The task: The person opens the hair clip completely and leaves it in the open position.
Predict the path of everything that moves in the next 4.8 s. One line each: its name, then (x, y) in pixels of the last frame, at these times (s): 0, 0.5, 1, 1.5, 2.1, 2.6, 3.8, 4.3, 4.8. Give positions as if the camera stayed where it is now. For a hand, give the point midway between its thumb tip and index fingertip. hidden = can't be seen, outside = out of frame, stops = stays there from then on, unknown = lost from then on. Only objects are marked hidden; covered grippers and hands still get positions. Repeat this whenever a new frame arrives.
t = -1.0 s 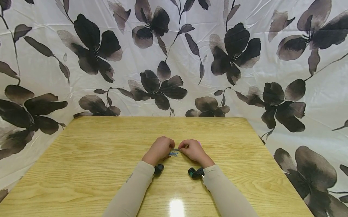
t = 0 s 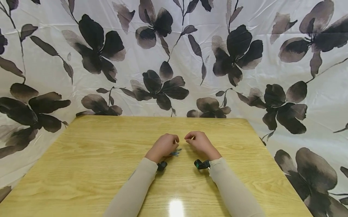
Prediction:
pink-purple hair clip: hidden hidden hidden (201, 146) hidden hidden (202, 143) (199, 140) (195, 138)
left hand: (174, 143) (181, 143) (185, 146) (190, 148) (196, 148) (196, 147) (194, 146) (191, 142) (187, 139)
right hand: (180, 139) (186, 135) (190, 137) (193, 139) (195, 142) (194, 143) (195, 142) (195, 138) (192, 138)

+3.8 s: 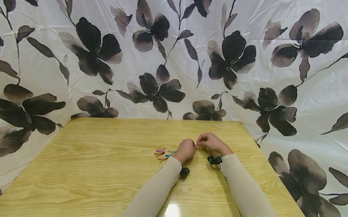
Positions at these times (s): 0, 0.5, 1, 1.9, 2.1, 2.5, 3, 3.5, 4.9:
pink-purple hair clip: (197, 145) (195, 142) (191, 140) (182, 144) (180, 144) (178, 145) (177, 146) (175, 146) (174, 146)
left hand: (189, 148) (187, 144) (183, 141) (175, 143) (174, 143) (171, 145) (170, 146) (169, 146) (167, 144)
right hand: (191, 144) (191, 141) (188, 140) (179, 143) (178, 143) (176, 144) (174, 145) (173, 145) (172, 144)

